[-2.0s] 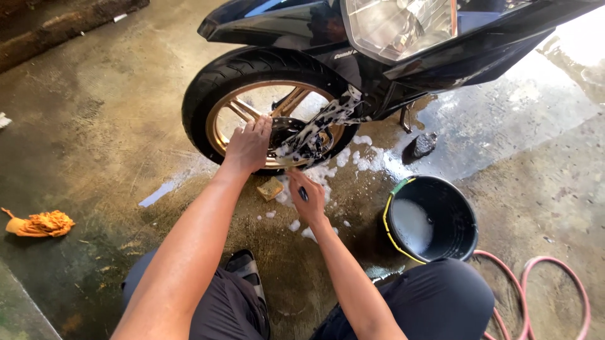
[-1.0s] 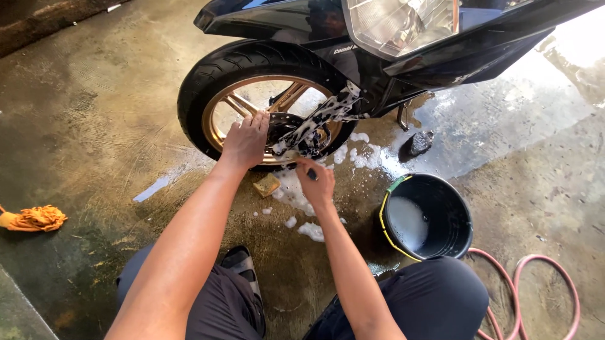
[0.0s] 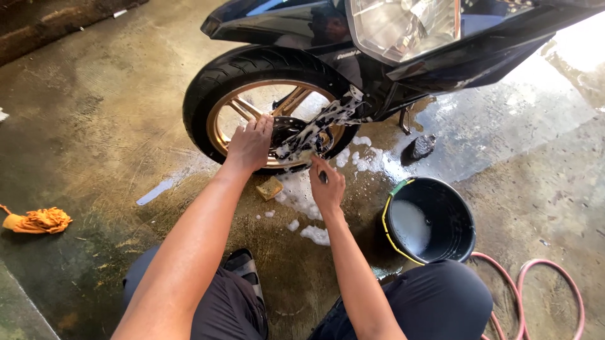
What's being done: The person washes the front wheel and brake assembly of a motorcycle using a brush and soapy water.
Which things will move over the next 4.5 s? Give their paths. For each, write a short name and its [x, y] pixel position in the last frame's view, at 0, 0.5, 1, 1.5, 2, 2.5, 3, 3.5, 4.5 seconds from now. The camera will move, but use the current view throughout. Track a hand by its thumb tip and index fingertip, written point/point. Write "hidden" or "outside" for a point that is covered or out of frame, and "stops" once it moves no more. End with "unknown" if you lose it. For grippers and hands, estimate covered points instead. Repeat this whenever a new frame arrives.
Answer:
small paintbrush with black handle: [317, 165] [314, 167] [312, 166] [317, 163] [322, 163] [326, 166] [330, 168] [329, 168] [316, 169]
left hand: [258, 139]/[269, 114] [258, 141]/[269, 115] [258, 144]/[268, 115] [256, 143]/[267, 116] [260, 141]/[268, 115] [271, 143]/[281, 117] [273, 146]/[283, 120] [269, 147]/[284, 122] [266, 149]/[282, 124]
right hand: [315, 165]/[313, 157] [311, 167]/[308, 158] [308, 166]/[307, 157] [314, 161]/[311, 157] [320, 164]/[318, 156] [325, 170]/[325, 161] [328, 167]/[326, 159] [326, 166]/[323, 160] [313, 168]/[310, 158]

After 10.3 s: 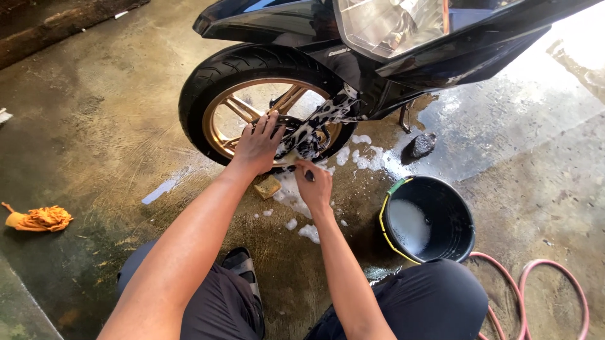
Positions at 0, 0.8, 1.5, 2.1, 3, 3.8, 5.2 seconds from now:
small paintbrush with black handle: [302, 167] [305, 163] [311, 165] [309, 165] [310, 162] [315, 161] [309, 164]
right hand: [300, 167]/[297, 160] [302, 164]/[300, 155] [312, 164]/[307, 158] [304, 163]/[302, 154] [308, 161]/[306, 153] [312, 159]/[310, 151] [306, 166]/[304, 157]

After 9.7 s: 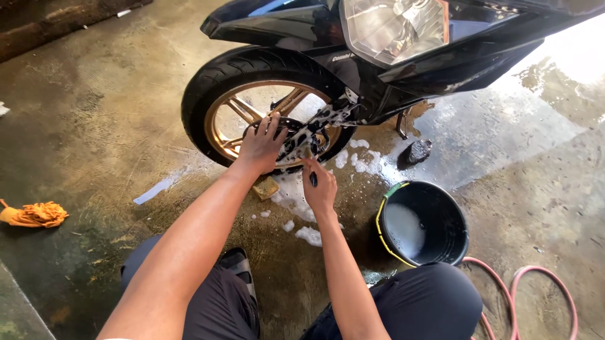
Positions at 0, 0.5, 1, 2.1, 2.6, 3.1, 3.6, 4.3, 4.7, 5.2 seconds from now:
small paintbrush with black handle: [310, 166] [313, 164] [316, 166] [378, 197] [399, 184] [450, 194] [457, 199] [422, 175] [392, 145] [370, 136]
left hand: [269, 151]/[285, 126] [271, 152]/[287, 125] [271, 151]/[285, 125] [331, 182]/[351, 155] [362, 177]/[382, 157] [372, 202]/[396, 176] [371, 195]/[398, 176] [355, 193]/[378, 168] [320, 154]/[333, 130] [286, 139]/[299, 116]
right hand: [307, 167]/[303, 157] [311, 164]/[307, 157] [314, 168]/[310, 162] [375, 196]/[378, 192] [398, 185]/[402, 181] [448, 193]/[453, 188] [457, 198]/[461, 193] [421, 180]/[421, 174] [391, 147]/[389, 137] [368, 140]/[367, 132]

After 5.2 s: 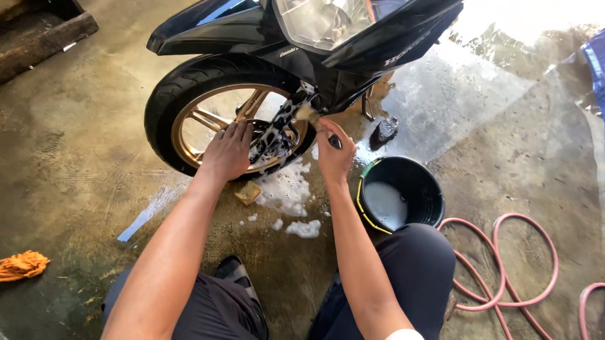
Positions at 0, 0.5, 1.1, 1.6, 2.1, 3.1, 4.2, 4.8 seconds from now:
small paintbrush with black handle: [320, 127] [310, 133] [309, 140] [307, 141] [313, 136] [309, 139] [304, 142] [309, 137]
left hand: [240, 147]/[248, 121] [231, 157]/[233, 124] [236, 161]/[240, 131] [234, 162]/[243, 134] [231, 163]/[242, 134] [232, 164]/[243, 136] [233, 162]/[242, 151] [234, 163]/[238, 154]
right hand: [318, 130]/[316, 123] [307, 138]/[304, 130] [306, 142]/[301, 134] [306, 143]/[301, 138] [312, 141]/[308, 133] [306, 146]/[304, 136] stops

